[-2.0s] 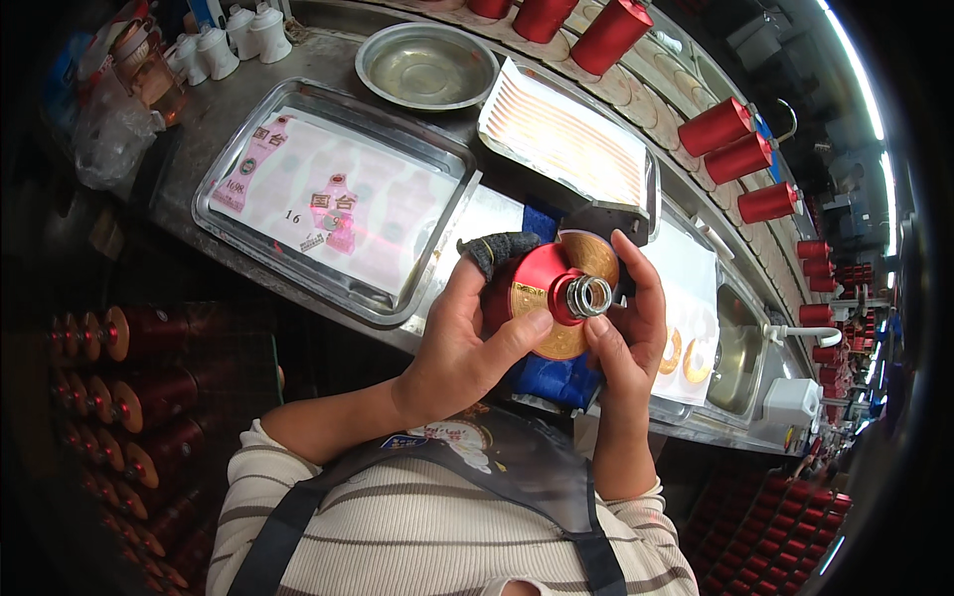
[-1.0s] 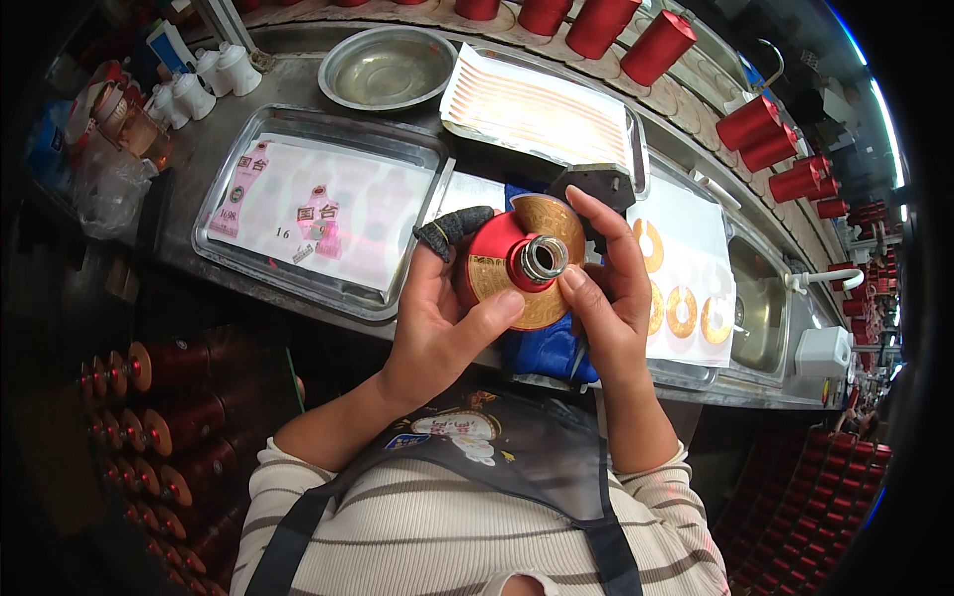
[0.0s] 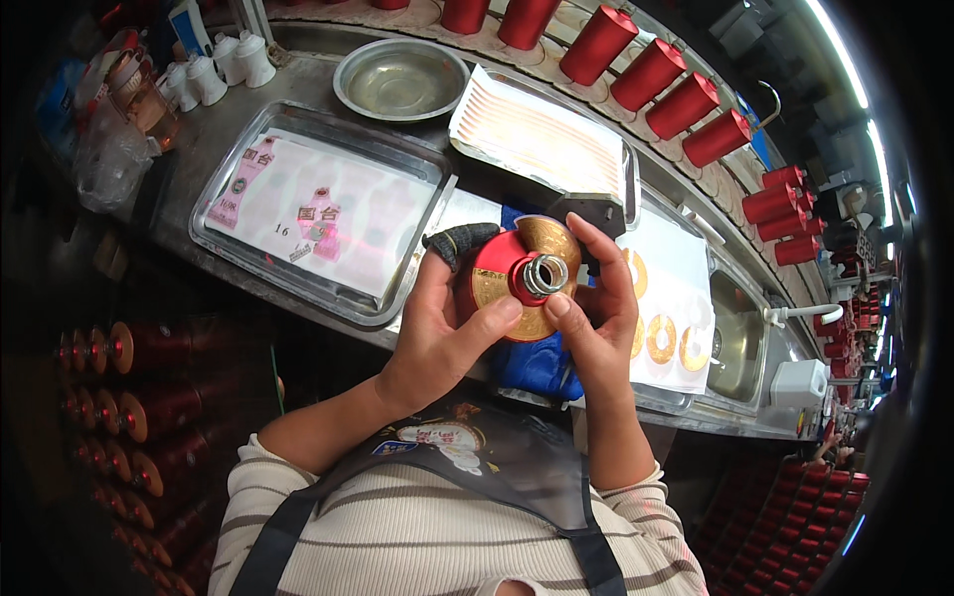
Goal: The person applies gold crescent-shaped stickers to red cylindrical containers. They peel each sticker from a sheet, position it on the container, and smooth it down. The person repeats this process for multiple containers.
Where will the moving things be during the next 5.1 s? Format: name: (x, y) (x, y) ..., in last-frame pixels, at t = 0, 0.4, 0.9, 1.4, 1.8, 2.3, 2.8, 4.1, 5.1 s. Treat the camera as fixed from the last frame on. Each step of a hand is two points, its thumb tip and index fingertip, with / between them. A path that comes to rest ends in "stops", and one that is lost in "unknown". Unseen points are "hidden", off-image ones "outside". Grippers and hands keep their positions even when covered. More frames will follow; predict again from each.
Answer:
red cylindrical bottle: (511, 277) (502, 290) (496, 287) (503, 284) (504, 284) (488, 279) (487, 278) (523, 284) (505, 288)
gold crescent sticker: (534, 317) (500, 318) (486, 315) (491, 313) (483, 302) (480, 299) (478, 296) (523, 305) (504, 316)
left hand: (515, 305)/(495, 232) (472, 302)/(465, 237) (421, 323)/(413, 252) (451, 352)/(414, 261) (506, 344)/(484, 285) (487, 302)/(457, 237) (483, 326)/(463, 224) (532, 326)/(522, 228) (497, 310)/(513, 236)
right hand: (546, 298)/(569, 224) (518, 316)/(556, 232) (514, 316)/(553, 229) (511, 304)/(553, 224) (526, 274)/(544, 213) (523, 274)/(534, 205) (524, 287)/(558, 211) (549, 295)/(589, 228) (512, 317)/(548, 257)

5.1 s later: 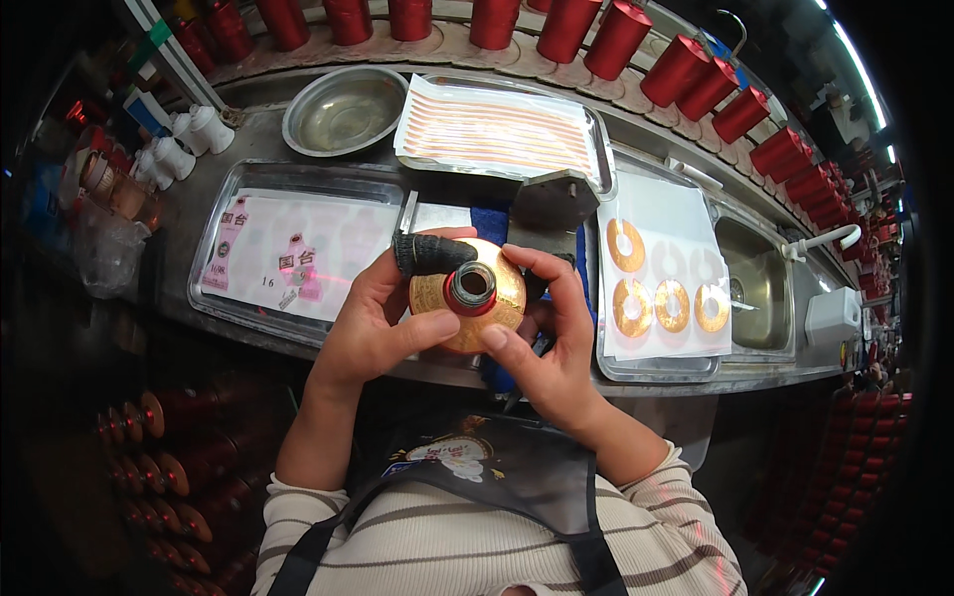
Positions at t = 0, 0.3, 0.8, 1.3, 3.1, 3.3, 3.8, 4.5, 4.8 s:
red cylindrical bottle: (467, 298) (467, 296) (461, 290) (456, 288) (468, 290) (456, 291) (455, 279) (438, 266) (441, 267)
gold crescent sticker: (471, 328) (473, 326) (463, 315) (489, 323) (465, 325) (434, 322) (419, 309) (396, 283) (393, 276)
small dark blue scraper: hidden hidden hidden hidden (585, 275) (512, 335) (507, 315) (492, 298) (479, 298)
left hand: (456, 325)/(466, 243) (463, 327)/(466, 234) (467, 325)/(459, 228) (455, 321)/(454, 232) (476, 357)/(460, 237) (490, 343)/(455, 237) (503, 326)/(451, 231) (462, 349)/(435, 206) (497, 331)/(413, 203)
right hand: (482, 326)/(511, 255) (479, 333)/(508, 256) (487, 313)/(501, 251) (489, 290)/(497, 249) (548, 292)/(562, 261) (524, 364)/(494, 350) (519, 349)/(478, 333) (503, 318)/(480, 286) (487, 317)/(466, 287)

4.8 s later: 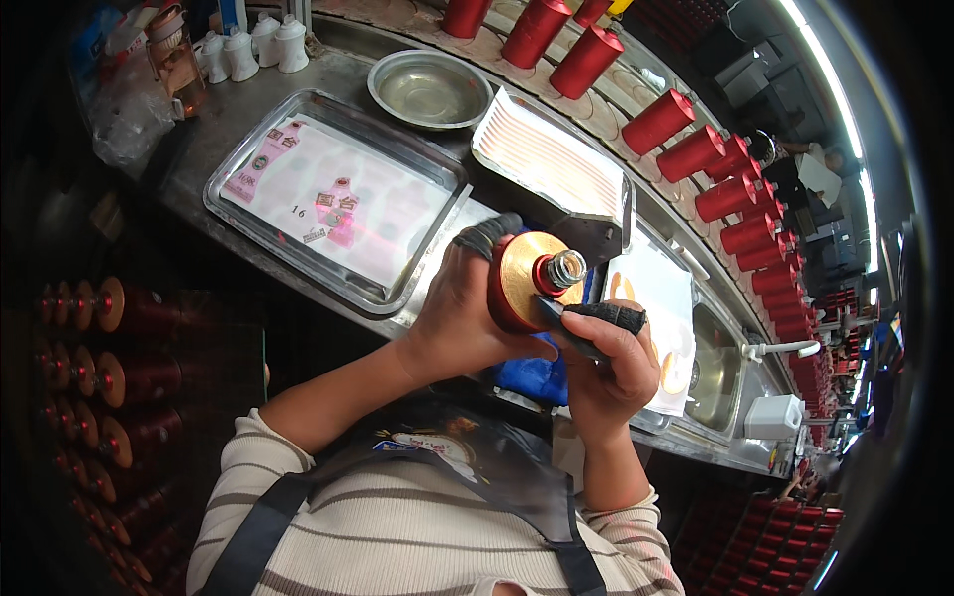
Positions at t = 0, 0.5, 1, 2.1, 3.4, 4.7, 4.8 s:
red cylindrical bottle: (525, 283) (520, 280) (503, 278) stops
gold crescent sticker: (520, 288) (516, 278) (517, 295) (542, 284) stops
small dark blue scraper: (562, 320) (555, 316) (459, 323) (751, 228) outside outside outside
white sheets of brown-gold crescent stickers: hidden (775, 122) (775, 122) (775, 122) (759, 523) outside outside
left hand: (542, 342)/(516, 224) (526, 346)/(498, 218) (518, 316)/(494, 249) (378, 228)/(354, 173) (342, 75)/(333, 43) (361, 95)/(376, 94) (366, 130)/(405, 131)
right hand: (554, 333)/(567, 313) (546, 328)/(558, 304) (462, 356)/(446, 333) (790, 209)/(759, 205) outside/(736, 589) outside outside

